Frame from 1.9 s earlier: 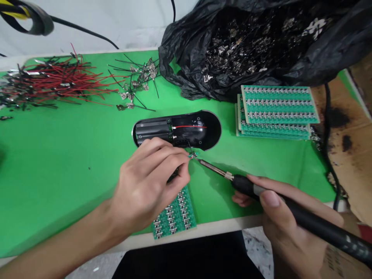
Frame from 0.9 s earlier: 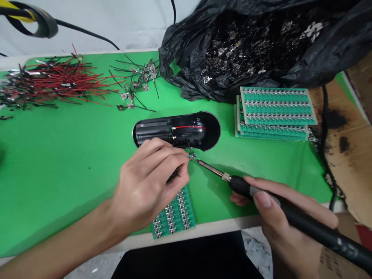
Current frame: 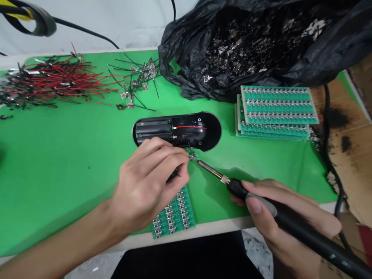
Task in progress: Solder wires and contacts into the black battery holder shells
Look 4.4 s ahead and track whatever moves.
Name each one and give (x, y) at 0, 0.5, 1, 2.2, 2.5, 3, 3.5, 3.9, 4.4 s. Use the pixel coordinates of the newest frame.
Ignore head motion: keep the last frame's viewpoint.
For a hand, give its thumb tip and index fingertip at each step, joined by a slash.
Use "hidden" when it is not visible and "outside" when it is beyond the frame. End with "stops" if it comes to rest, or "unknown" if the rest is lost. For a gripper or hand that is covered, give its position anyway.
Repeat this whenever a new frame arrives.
black soldering iron: (279, 214) (274, 220) (272, 223) (266, 227) (262, 230) (271, 228) (289, 209) (309, 213) (296, 210)
right hand: (239, 194)/(239, 186) (238, 195)/(236, 193) (236, 199)/(232, 197) (234, 201)/(231, 200) (236, 200)/(228, 205) (240, 203)/(234, 199) (258, 191)/(249, 182) (290, 206)/(281, 186) (262, 188)/(260, 187)

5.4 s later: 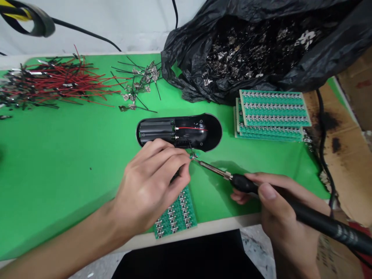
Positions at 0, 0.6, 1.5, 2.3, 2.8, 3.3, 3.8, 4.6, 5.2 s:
black soldering iron: (284, 203) (285, 206) (286, 213) (284, 222) (283, 221) (280, 223) (280, 225) (268, 225) (265, 224)
right hand: (252, 183)/(245, 176) (252, 178)/(243, 177) (251, 189)/(245, 183) (245, 201)/(245, 190) (245, 202)/(248, 191) (242, 206)/(244, 192) (241, 208)/(245, 192) (238, 199)/(234, 199) (237, 198)/(230, 202)

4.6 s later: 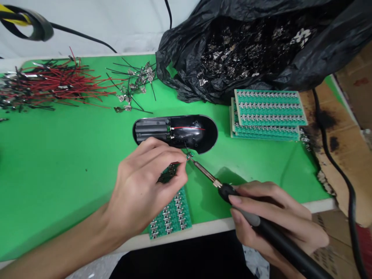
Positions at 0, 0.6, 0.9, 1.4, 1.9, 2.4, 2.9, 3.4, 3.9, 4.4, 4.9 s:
black soldering iron: (262, 226) (258, 225) (257, 225) (256, 227) (254, 230) (253, 230) (251, 230) (251, 230) (252, 232) stops
left hand: (183, 161)/(187, 165) (181, 160)/(188, 164) (179, 159)/(184, 164) (179, 160)/(185, 163) (176, 162)/(183, 163) (176, 161)/(182, 162) (180, 161)/(184, 162) (180, 164)/(183, 162) (181, 164)/(183, 160) (180, 166)/(176, 165) (174, 167)/(180, 167)
right hand: (233, 200)/(228, 199) (232, 199)/(224, 203) (230, 199)/(223, 203) (230, 202)/(222, 204) (229, 201)/(221, 205) (228, 202)/(219, 205) (230, 201)/(219, 206) (230, 201)/(220, 206) (229, 201)/(219, 206) (229, 204)/(220, 207) (230, 202)/(221, 211)

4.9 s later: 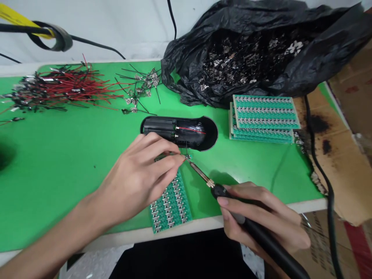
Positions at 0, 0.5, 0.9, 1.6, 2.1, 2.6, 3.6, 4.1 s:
black soldering iron: (249, 225) (246, 227) (241, 228) (244, 226) (253, 222) (253, 223) (254, 226) (275, 230)
right hand: (228, 199)/(219, 205) (226, 202)/(216, 204) (223, 203)/(213, 207) (226, 200)/(216, 202) (226, 200)/(219, 198) (226, 201)/(218, 198) (225, 198)/(218, 199) (238, 204)/(236, 197)

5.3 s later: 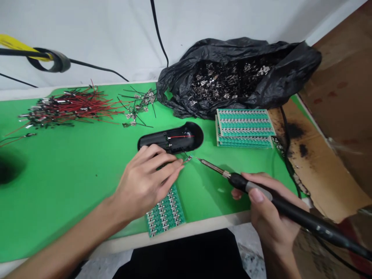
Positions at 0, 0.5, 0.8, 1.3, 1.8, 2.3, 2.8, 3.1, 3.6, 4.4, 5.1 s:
black soldering iron: (280, 204) (264, 200) (261, 199) (260, 201) (258, 200) (259, 199) (259, 200) (261, 201) (285, 203) (293, 204) (270, 198)
black battery holder shell: (171, 140) (171, 140) (171, 140) (171, 140) (171, 140) (171, 140) (171, 140) (171, 140) (171, 140) (159, 140) (162, 152)
left hand: (180, 166)/(185, 166) (176, 168)/(181, 166) (176, 168)/(181, 166) (177, 169)/(181, 166) (176, 169)/(181, 166) (177, 169)/(181, 166) (177, 170)/(181, 166) (178, 169)/(182, 166) (168, 161)/(174, 155) (178, 150)/(174, 148) (177, 147)/(165, 155)
right hand: (247, 189)/(241, 177) (233, 189)/(231, 179) (230, 188)/(229, 178) (230, 192)/(230, 179) (231, 190)/(229, 178) (233, 190)/(230, 179) (231, 191)/(231, 178) (233, 190)/(232, 180) (259, 184)/(253, 177) (268, 183)/(265, 177) (241, 182)/(238, 174)

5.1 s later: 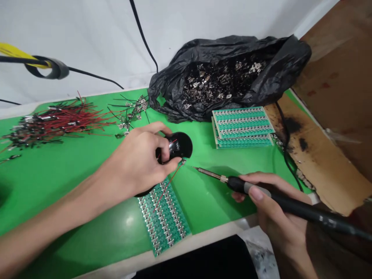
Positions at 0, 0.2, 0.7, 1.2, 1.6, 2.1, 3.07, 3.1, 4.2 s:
black soldering iron: (278, 202) (268, 200) (255, 200) (253, 199) (252, 199) (266, 203) outside outside outside
black battery holder shell: (159, 161) (158, 162) (157, 162) (157, 162) (158, 161) (158, 160) (150, 159) stops
left hand: (175, 154)/(163, 165) (173, 154)/(162, 165) (175, 158)/(160, 163) (178, 159)/(159, 162) (176, 158)/(159, 162) (174, 155)/(162, 161) (176, 150)/(158, 157) stops
right hand: (246, 187)/(241, 179) (237, 187)/(233, 177) (227, 192)/(223, 180) (226, 192)/(221, 178) (227, 193)/(222, 179) (238, 193)/(231, 180) (371, 137)/(357, 146) (367, 134)/(354, 142) (355, 138)/(349, 139)

